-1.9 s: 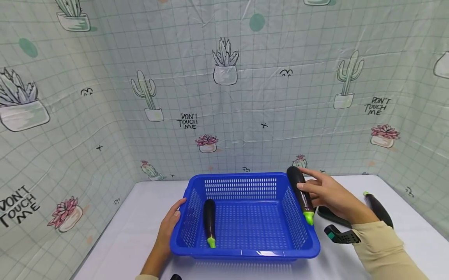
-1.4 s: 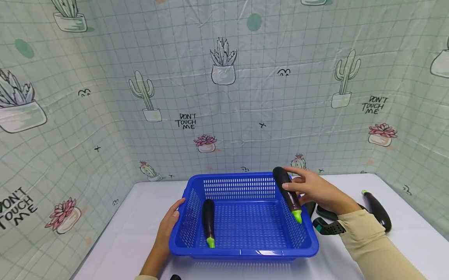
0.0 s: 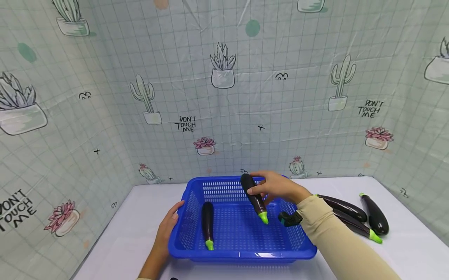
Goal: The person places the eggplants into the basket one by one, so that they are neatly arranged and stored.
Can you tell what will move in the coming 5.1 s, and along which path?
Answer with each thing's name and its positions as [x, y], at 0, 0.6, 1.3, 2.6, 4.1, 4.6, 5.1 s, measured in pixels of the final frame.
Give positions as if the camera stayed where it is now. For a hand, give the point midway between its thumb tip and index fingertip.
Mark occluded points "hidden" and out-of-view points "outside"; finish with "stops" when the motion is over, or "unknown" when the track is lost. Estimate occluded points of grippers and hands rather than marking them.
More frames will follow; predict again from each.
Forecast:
dark purple eggplant with green stem: [254, 198] [244, 201] [235, 206] [227, 208] [221, 226] stops
right hand: [249, 181] [241, 187] [232, 193] [225, 194] [263, 169] [289, 166] [306, 175]

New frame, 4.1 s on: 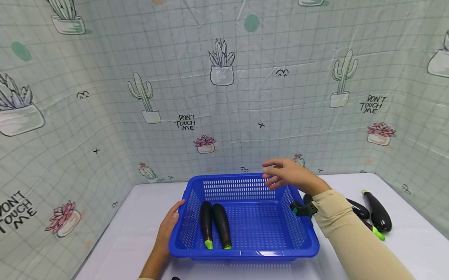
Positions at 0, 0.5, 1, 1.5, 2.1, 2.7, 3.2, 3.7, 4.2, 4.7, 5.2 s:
right hand: [264, 168] [290, 164] [307, 173] [312, 178] [310, 188] [306, 194] [303, 194] [303, 195] [303, 197] [305, 197] [311, 191]

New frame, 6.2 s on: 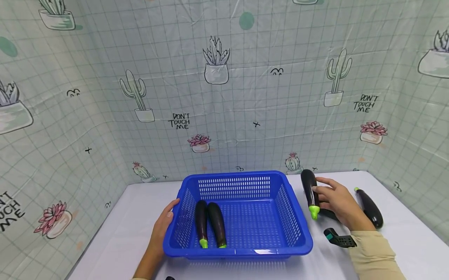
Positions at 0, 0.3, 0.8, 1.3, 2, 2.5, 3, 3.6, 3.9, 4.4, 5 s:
dark purple eggplant with green stem: [310, 192] [312, 190] [312, 186] [311, 184] [305, 184] [299, 185] [293, 186] [283, 186] [278, 185] [274, 183] [262, 185]
right hand: [314, 181] [316, 179] [317, 175] [317, 173] [311, 172] [305, 172] [298, 172] [286, 170] [280, 168] [275, 167] [263, 170]

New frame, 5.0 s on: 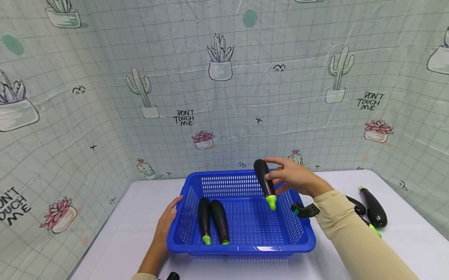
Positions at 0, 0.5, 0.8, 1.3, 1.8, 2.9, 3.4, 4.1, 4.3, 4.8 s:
dark purple eggplant with green stem: [265, 183] [260, 184] [256, 186] [249, 189] [242, 196] [235, 213] [235, 215] [232, 218] stops
right hand: [266, 167] [261, 168] [257, 171] [250, 174] [241, 181] [232, 199] [234, 201] [234, 202] [233, 202] [235, 197]

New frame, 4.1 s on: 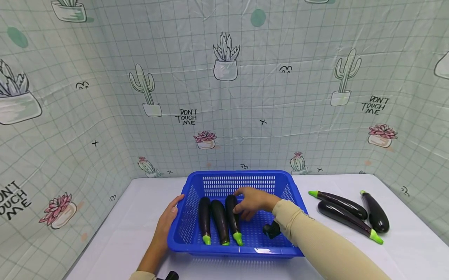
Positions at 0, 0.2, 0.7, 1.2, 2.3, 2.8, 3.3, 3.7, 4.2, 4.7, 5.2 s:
long dark purple eggplant with green stem: [349, 220] [349, 220] [349, 220] [349, 220] [349, 220] [349, 220] [349, 220] [349, 220] [349, 220] [349, 220] [360, 223]
right hand: [235, 203] [234, 203] [237, 198] [239, 183] [292, 168] [307, 174] [325, 182] [341, 189] [352, 192] [352, 197] [342, 202]

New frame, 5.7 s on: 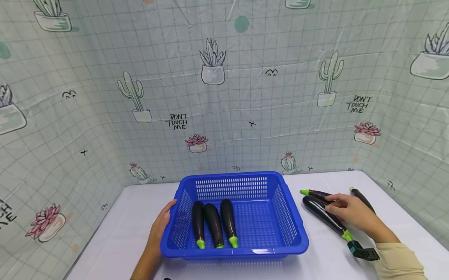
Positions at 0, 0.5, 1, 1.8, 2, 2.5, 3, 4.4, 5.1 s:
long dark purple eggplant with green stem: [327, 217] [319, 218] [316, 217] [315, 216] [316, 211] [315, 208] [314, 203] [310, 200] [305, 200]
right hand: [324, 203] [320, 206] [316, 208] [313, 207] [316, 201] [318, 196] [319, 191] [315, 184] [311, 185]

